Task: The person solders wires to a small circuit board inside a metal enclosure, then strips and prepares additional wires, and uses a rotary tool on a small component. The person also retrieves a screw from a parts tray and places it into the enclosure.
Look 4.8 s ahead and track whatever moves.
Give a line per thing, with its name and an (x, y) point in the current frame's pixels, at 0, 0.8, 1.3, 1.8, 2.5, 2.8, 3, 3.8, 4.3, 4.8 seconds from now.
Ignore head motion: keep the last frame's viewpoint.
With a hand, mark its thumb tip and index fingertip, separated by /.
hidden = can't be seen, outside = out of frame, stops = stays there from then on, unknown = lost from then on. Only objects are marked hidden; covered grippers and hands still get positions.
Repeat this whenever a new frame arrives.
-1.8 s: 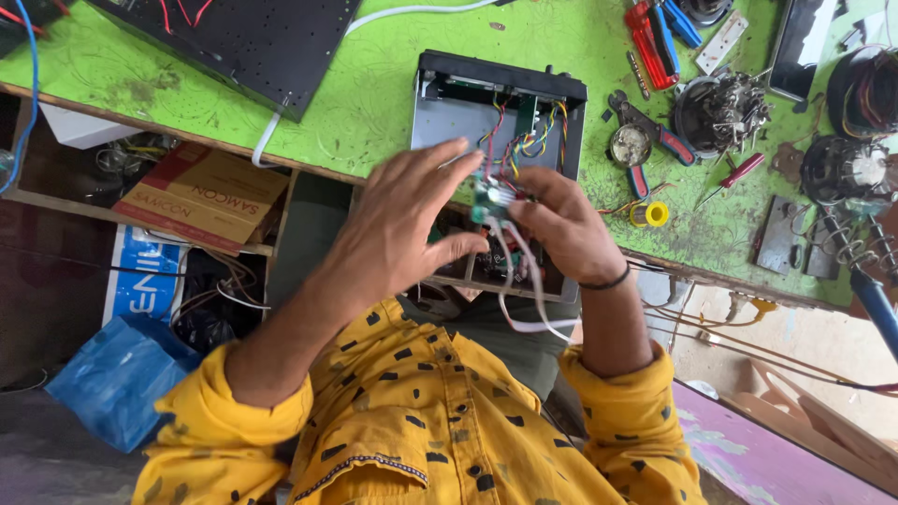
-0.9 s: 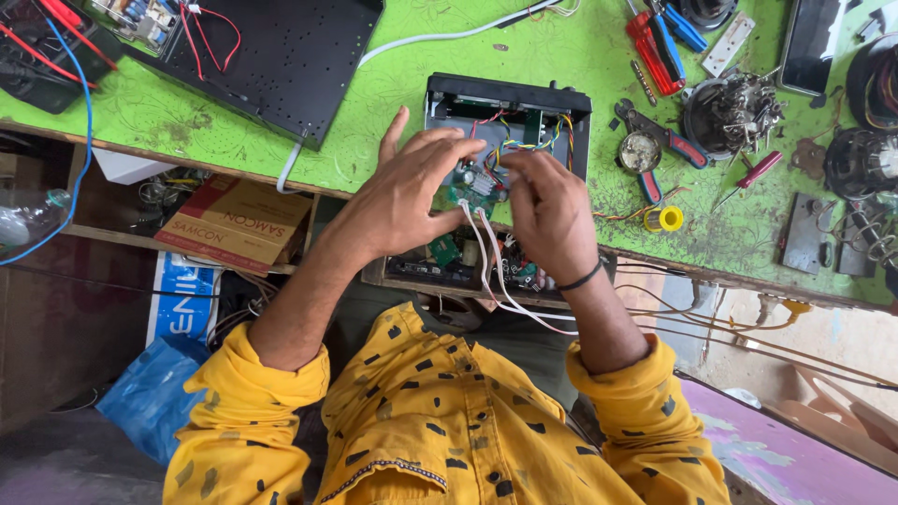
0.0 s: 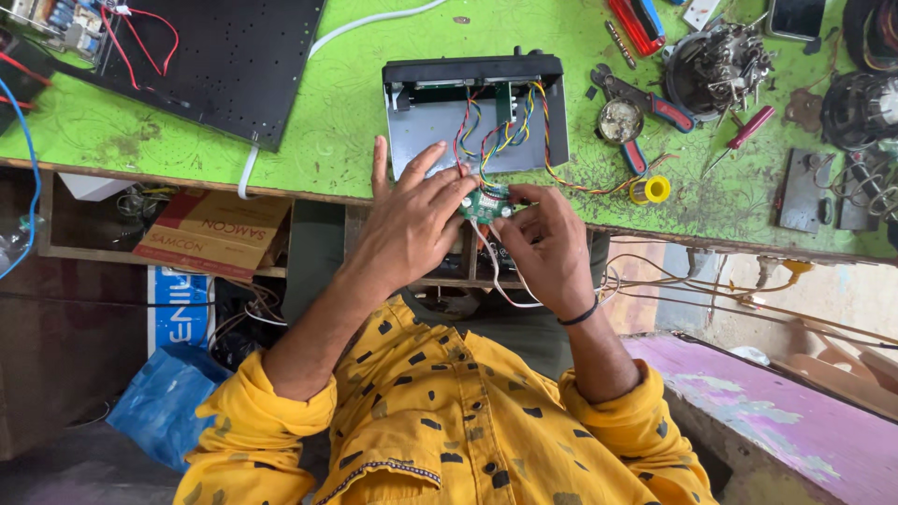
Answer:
small green circuit board: (487, 205) (494, 196) (530, 191) (515, 204) (500, 197) (505, 206) (504, 203) (505, 207) stops
pair of white cables: (498, 274) (502, 274) (507, 274) (507, 277) (522, 291) stops
blue soldering iron: hidden hidden hidden hidden hidden hidden hidden (666, 312) (645, 262) (634, 252)
left hand: (458, 223)/(472, 180) (469, 177)/(483, 169) (522, 203)/(517, 185) (506, 205)/(500, 185) (498, 212)/(496, 196) stops
right hand: (498, 222)/(510, 191) (504, 218)/(518, 191) (523, 217)/(543, 206) (511, 223)/(528, 185) (823, 291)/(826, 277) (826, 278)/(812, 273) (836, 282)/(820, 280) (680, 357)/(696, 337) (632, 317)/(651, 313) (629, 304)/(647, 305)

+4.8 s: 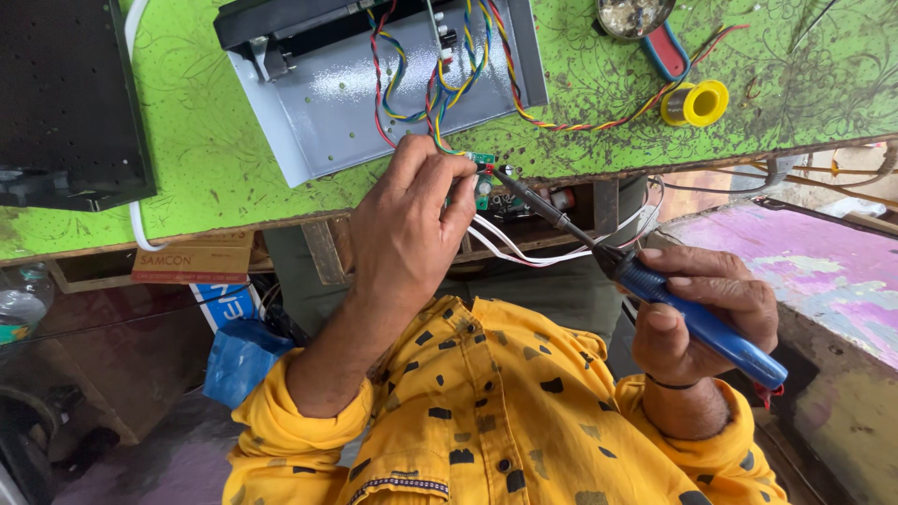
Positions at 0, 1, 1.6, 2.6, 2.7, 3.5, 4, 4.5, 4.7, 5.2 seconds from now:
small green circuit board: (480, 180) (479, 180) (443, 175) (443, 175) (443, 175) (443, 175) (443, 175) (500, 172) (507, 155) (493, 173)
blue soldering iron: (645, 283) (642, 278) (728, 335) (543, 119) (533, 120) (607, 56) (577, 61) (678, 86) (683, 87) (646, 119)
left hand: (475, 180)/(464, 169) (476, 178)/(464, 173) (398, 160)/(398, 145) (368, 74)/(364, 59) (355, 40)/(355, 30) (410, 67)/(407, 93) (459, 118)/(453, 106) (516, 156)/(466, 97) (503, 127)/(454, 94) (498, 192)/(512, 145)
right hand: (659, 303)/(690, 283) (658, 307)/(692, 277) (737, 348)/(761, 331) (458, 215)/(480, 150) (451, 202)/(464, 151) (488, 132)/(490, 104) (490, 142)/(474, 116) (561, 139)/(559, 126) (564, 145)/(562, 135) (532, 176)/(531, 159)

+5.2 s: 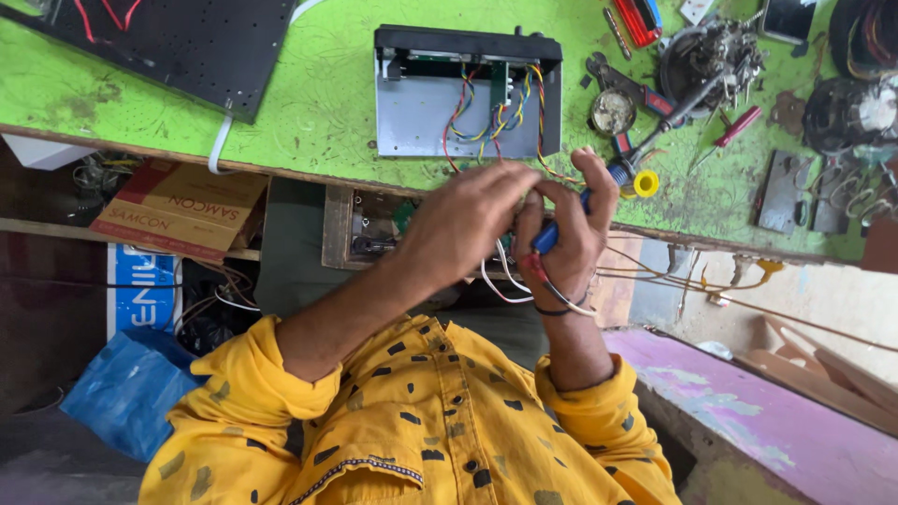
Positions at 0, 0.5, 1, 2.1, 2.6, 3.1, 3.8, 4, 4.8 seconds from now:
small green circuit board: (509, 193) (500, 200) (492, 194) stops
blue soldering iron: (620, 171) (598, 168) (601, 193) (611, 283) (603, 274) (598, 271) (606, 292) (609, 291) (599, 286)
left hand: (517, 199)/(540, 164) (497, 186)/(497, 185) (488, 200)/(486, 188) (484, 188)/(482, 177) stops
right hand: (539, 197)/(542, 184) (522, 189)/(529, 182) (530, 237)/(532, 208) (636, 283)/(646, 279) (623, 272)/(627, 273) (623, 266)/(634, 264) (642, 294)/(642, 299) (645, 294)/(643, 295) (623, 285)/(635, 287)

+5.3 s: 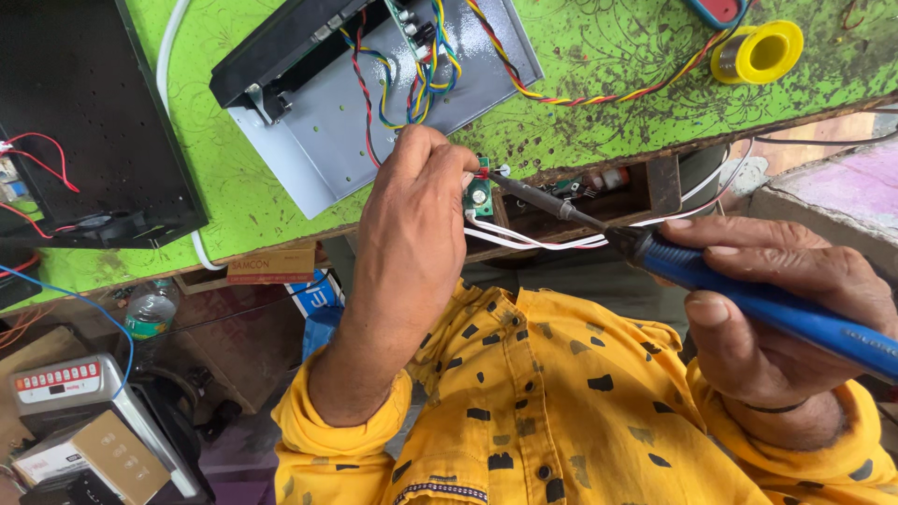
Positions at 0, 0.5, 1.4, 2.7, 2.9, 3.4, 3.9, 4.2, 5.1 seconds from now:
small green circuit board: (477, 189) (477, 191) (478, 190) (453, 190) (453, 190) (469, 140) (460, 128) (436, 135) (412, 119)
pair of white cables: (561, 244) (561, 244) (561, 244) (561, 244) (561, 244) (570, 209) (633, 223) (600, 247) (473, 148)
blue soldering iron: (681, 264) (675, 264) (688, 267) outside outside stops
left hand: (457, 175)/(469, 162) (464, 177)/(472, 163) (458, 190)/(472, 167) (345, 334)/(315, 302) (473, 286)/(452, 246) (541, 207)/(570, 205) (537, 193)/(562, 198) (509, 190)/(545, 195) (431, 160)/(401, 122)
right hand: (705, 281)/(737, 259) (705, 280)/(743, 255) (731, 294)/(762, 262) outside outside (603, 267)/(615, 258) (757, 281)/(768, 282) (724, 311)/(735, 304) (496, 171)/(485, 157)

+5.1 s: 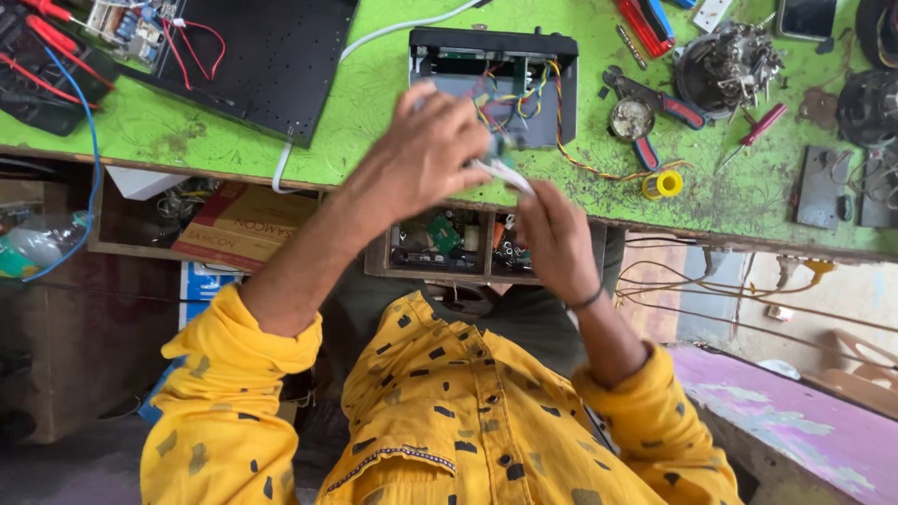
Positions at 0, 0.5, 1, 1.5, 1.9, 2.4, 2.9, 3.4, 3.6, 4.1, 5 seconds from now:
small green circuit board: (490, 147) (476, 108) (468, 106) (466, 100) (464, 96) (452, 56) (459, 58) (467, 60) (467, 57) (450, 77) (450, 77)
pair of white cables: (516, 180) (522, 137) (499, 137) (517, 210) (519, 217) (567, 189) (561, 156) (517, 78) (514, 78) (595, 227) (547, 221)
open grey metal enclosure: (494, 87) (498, 84) (498, 81) (518, 93) (528, 114) (528, 114) (498, 60) (470, 53) stops
left hand: (485, 179)/(479, 148) (451, 125)/(463, 97) (434, 115)/(471, 83) (442, 89)/(459, 91) (436, 114)/(463, 78) (444, 79)/(445, 34) (484, 76)/(446, 13) (441, 67)/(462, 39) (439, 72)/(460, 39) (545, 98)/(546, 96) (533, 88)/(535, 89)
right hand: (524, 199)/(512, 194) (550, 156)/(548, 135) (512, 172)/(518, 148) (537, 332)/(548, 290) (584, 370)/(590, 339) (612, 343)/(614, 315) (590, 271)/(615, 246) (542, 115)/(540, 91) (540, 118)/(542, 92) (539, 120)/(543, 113) (550, 375)/(560, 352)

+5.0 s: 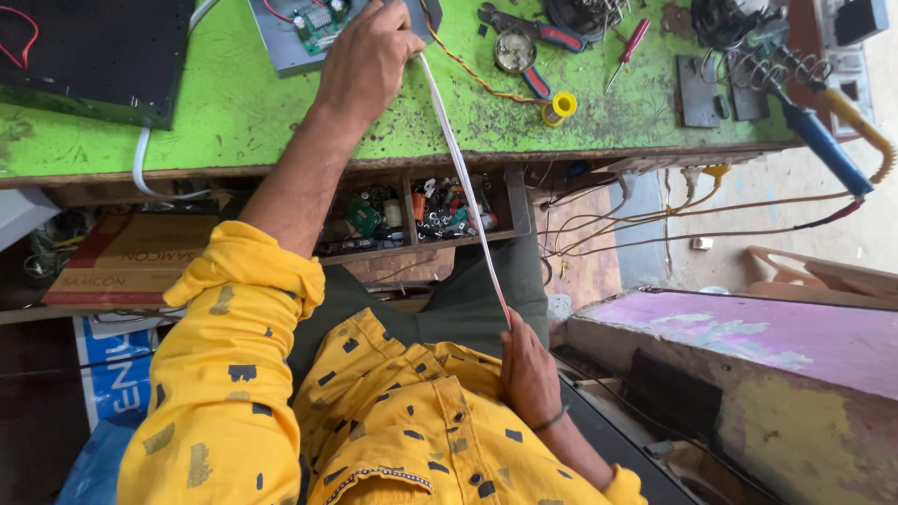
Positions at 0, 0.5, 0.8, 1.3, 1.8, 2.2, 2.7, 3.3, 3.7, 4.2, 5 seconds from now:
pair of white cables: (463, 175) (468, 172) (473, 171) (481, 169) (464, 129) (458, 132) (446, 125) (444, 122) (442, 110) (437, 131) (453, 174)
yellow solder spool: (560, 108) (560, 108) (560, 108) (560, 108) (560, 108) (573, 102) (617, 106) (676, 113) stops
red-handled wire cutter: (533, 31) (533, 31) (533, 31) (533, 31) (533, 31) (533, 31) (495, 33) (496, 13) outside (503, 375) (436, 356)
right hand: (506, 335)/(510, 309) (505, 323)/(508, 305) (514, 328)/(517, 308) (540, 337)/(565, 302) (589, 283)/(598, 230) (579, 76)/(585, 55) (532, 68)/(546, 7) (554, 3)/outside outside (576, 379)/(531, 357) (464, 395)/(439, 331)

